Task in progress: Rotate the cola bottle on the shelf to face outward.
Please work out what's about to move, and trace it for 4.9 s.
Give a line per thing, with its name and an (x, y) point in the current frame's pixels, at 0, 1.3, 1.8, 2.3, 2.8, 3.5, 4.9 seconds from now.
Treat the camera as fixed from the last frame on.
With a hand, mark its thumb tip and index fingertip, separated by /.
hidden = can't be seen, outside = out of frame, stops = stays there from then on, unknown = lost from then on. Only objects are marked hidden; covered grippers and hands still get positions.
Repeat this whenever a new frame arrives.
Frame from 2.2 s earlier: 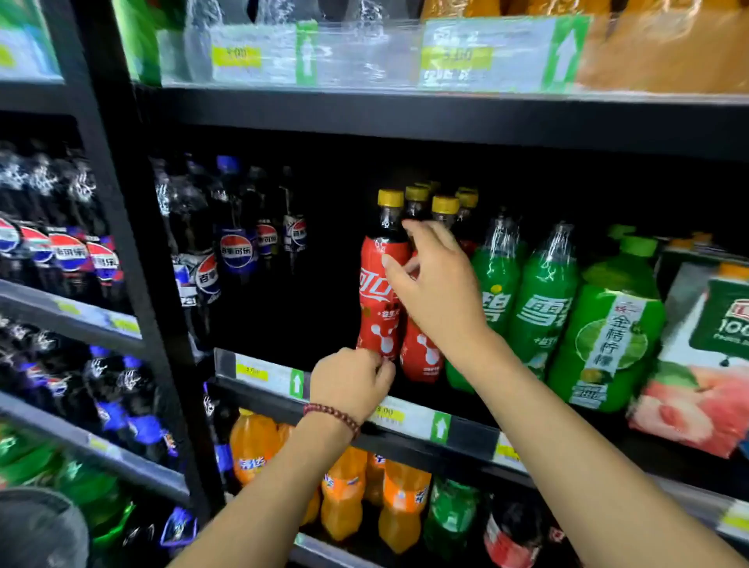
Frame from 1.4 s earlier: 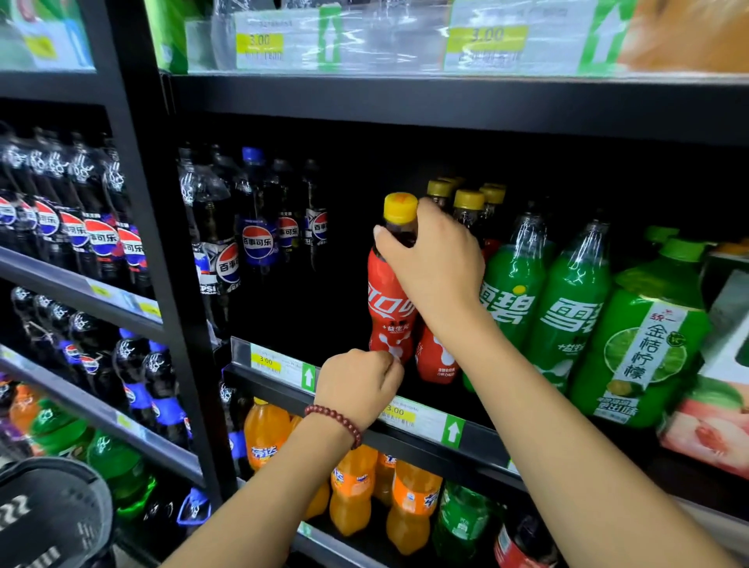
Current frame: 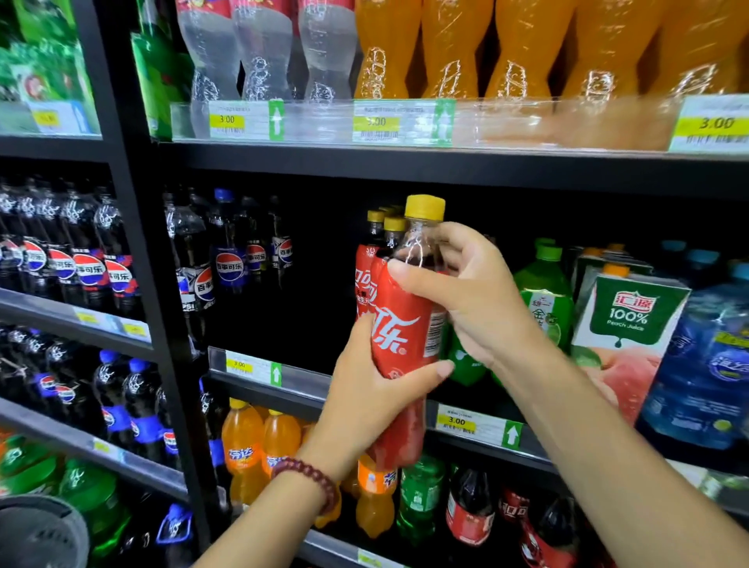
red cola bottle with yellow cap: (407, 334) (314, 285) (269, 262) (290, 271) (293, 276) (302, 258) (297, 243)
left hand: (454, 370)/(411, 320) (369, 343)/(330, 305) (315, 304)/(283, 283) (323, 309)/(294, 290) (318, 333)/(291, 314) (320, 306)/(300, 296) (376, 305)/(363, 277)
right hand: (385, 277)/(399, 242) (315, 271)/(336, 222) (328, 327)/(322, 316) (326, 381)/(322, 382) (324, 379)/(323, 384) (325, 379)/(323, 376) (326, 375)/(325, 374)

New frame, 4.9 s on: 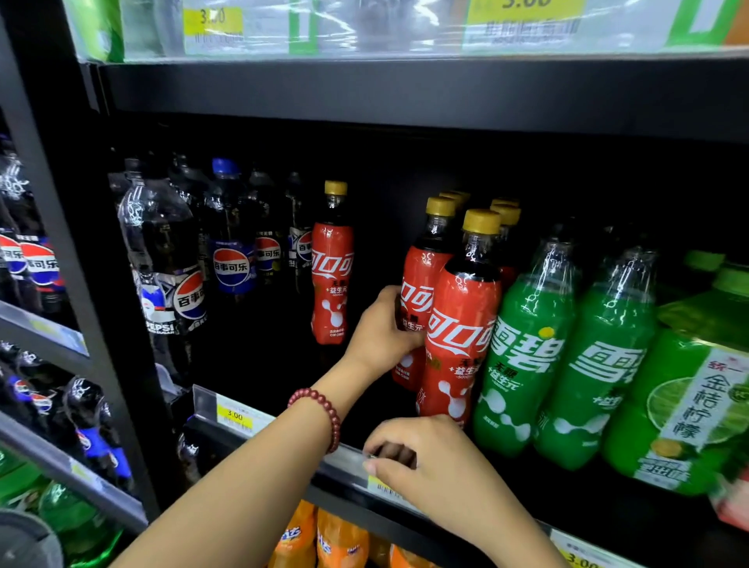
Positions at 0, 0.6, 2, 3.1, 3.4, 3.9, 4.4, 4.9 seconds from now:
red cola bottle with yellow cap: (421, 293) (357, 299) hidden (406, 466) (340, 279) (317, 319) (305, 312) (298, 288)
left hand: (430, 334)/(410, 291) (380, 345)/(343, 296) (537, 383)/(395, 304) (522, 405)/(400, 318) (416, 295)/(335, 231) (359, 322)/(313, 275) (336, 378)/(288, 329) (317, 346)/(279, 326)

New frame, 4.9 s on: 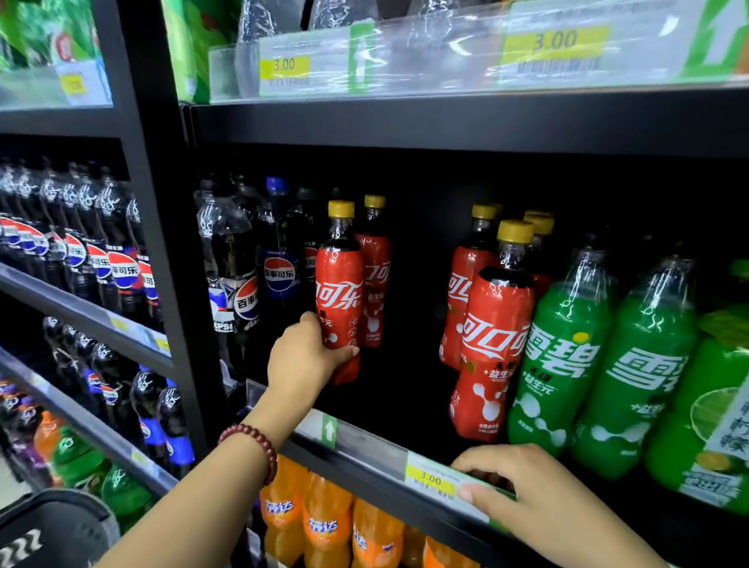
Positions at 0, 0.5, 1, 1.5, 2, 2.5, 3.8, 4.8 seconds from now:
red cola bottle with yellow cap: (339, 293) (349, 281) stops
red cola bottle with yellow cap: (467, 287) (467, 287) (467, 287) (467, 287) (457, 287) (417, 309) hidden hidden
left hand: (356, 346)/(321, 328) (364, 329)/(333, 312) (364, 317)/(330, 295) (452, 310)/(422, 282) (471, 325)/(454, 299) (443, 363)/(428, 316) (602, 453)/(508, 351) (588, 391)/(483, 307)
right hand: (455, 486)/(444, 483) (447, 483)/(439, 475) (450, 483)/(438, 479) (452, 483)/(436, 472) (454, 483)/(436, 468) (455, 485)/(439, 475) outside/(474, 518) outside

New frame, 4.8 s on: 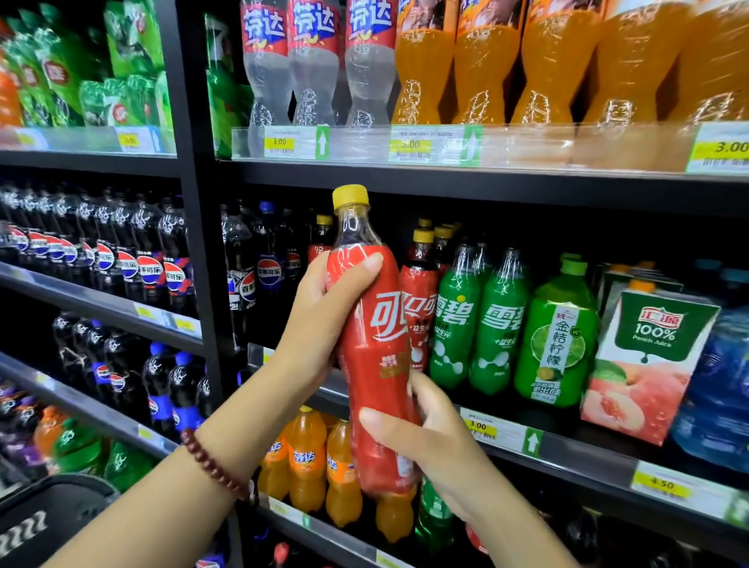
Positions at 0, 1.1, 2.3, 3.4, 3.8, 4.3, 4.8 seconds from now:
red cola bottle with yellow cap: (372, 340) (341, 264) (329, 291) (308, 274) (311, 272) (314, 272) (314, 261)
left hand: (382, 272)/(376, 265) (371, 296)/(337, 263) (337, 329)/(307, 301) (313, 324)/(289, 316) (314, 322)/(293, 314) (310, 321)/(297, 315) (381, 322)/(366, 297)
right hand: (360, 423)/(360, 373) (403, 362)/(403, 355) (402, 399)/(404, 403) (398, 401)/(402, 400) (401, 401)/(403, 403) (399, 399)/(403, 395) (399, 398)/(403, 401)

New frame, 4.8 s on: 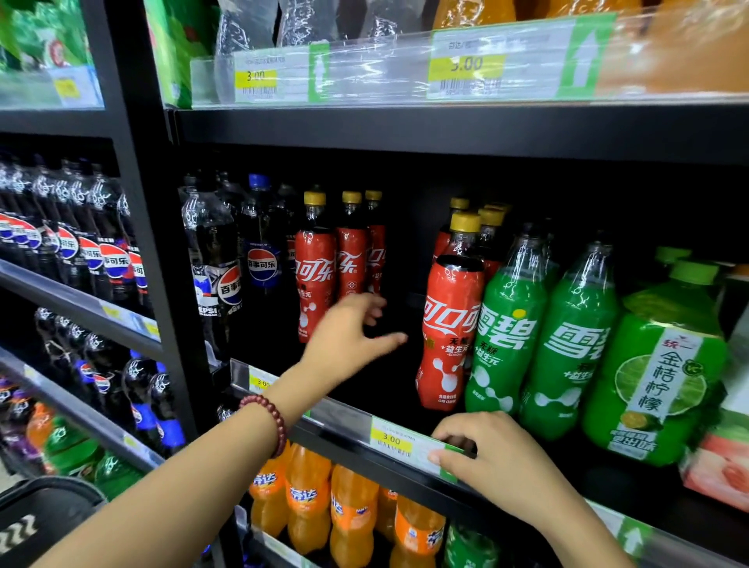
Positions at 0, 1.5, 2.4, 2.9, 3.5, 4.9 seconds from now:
red cola bottle with yellow cap: (451, 313) (380, 352) (411, 382) (357, 293) (336, 300) (282, 285)
left hand: (402, 336)/(383, 301) (440, 355)/(403, 303) (450, 329)/(423, 268) (412, 346)/(359, 290) (364, 347)/(332, 297) (299, 327)/(268, 309)
right hand: (426, 450)/(432, 455) outside/(386, 437) outside/(395, 441) (404, 419)/(416, 380) (426, 448)/(414, 445) (428, 444)/(417, 438)

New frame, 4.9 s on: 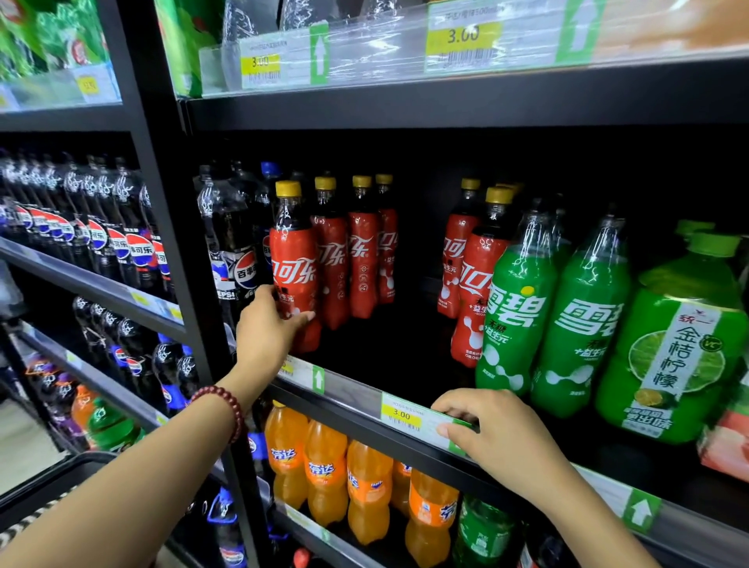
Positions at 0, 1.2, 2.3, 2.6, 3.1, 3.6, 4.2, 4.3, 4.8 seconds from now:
red cola bottle with yellow cap: (458, 248) (458, 248) (437, 252) (394, 268) (334, 255) (416, 261) (410, 389) (424, 444) (445, 326)
left hand: (312, 310)/(283, 293) (410, 284)/(386, 270) (445, 299)/(440, 280) (415, 322)/(400, 291) (380, 315)/(358, 284) (490, 291)/(422, 249) (453, 273)/(426, 245) (438, 275)/(427, 242) (492, 324)/(459, 250)
right hand: (436, 419)/(426, 413) (416, 418)/(406, 418) (382, 404)/(372, 399) (378, 409)/(371, 401) (423, 323)/(419, 325) (389, 445)/(448, 360) (379, 495)/(398, 401) (404, 547)/(386, 417) (388, 438)/(418, 351)

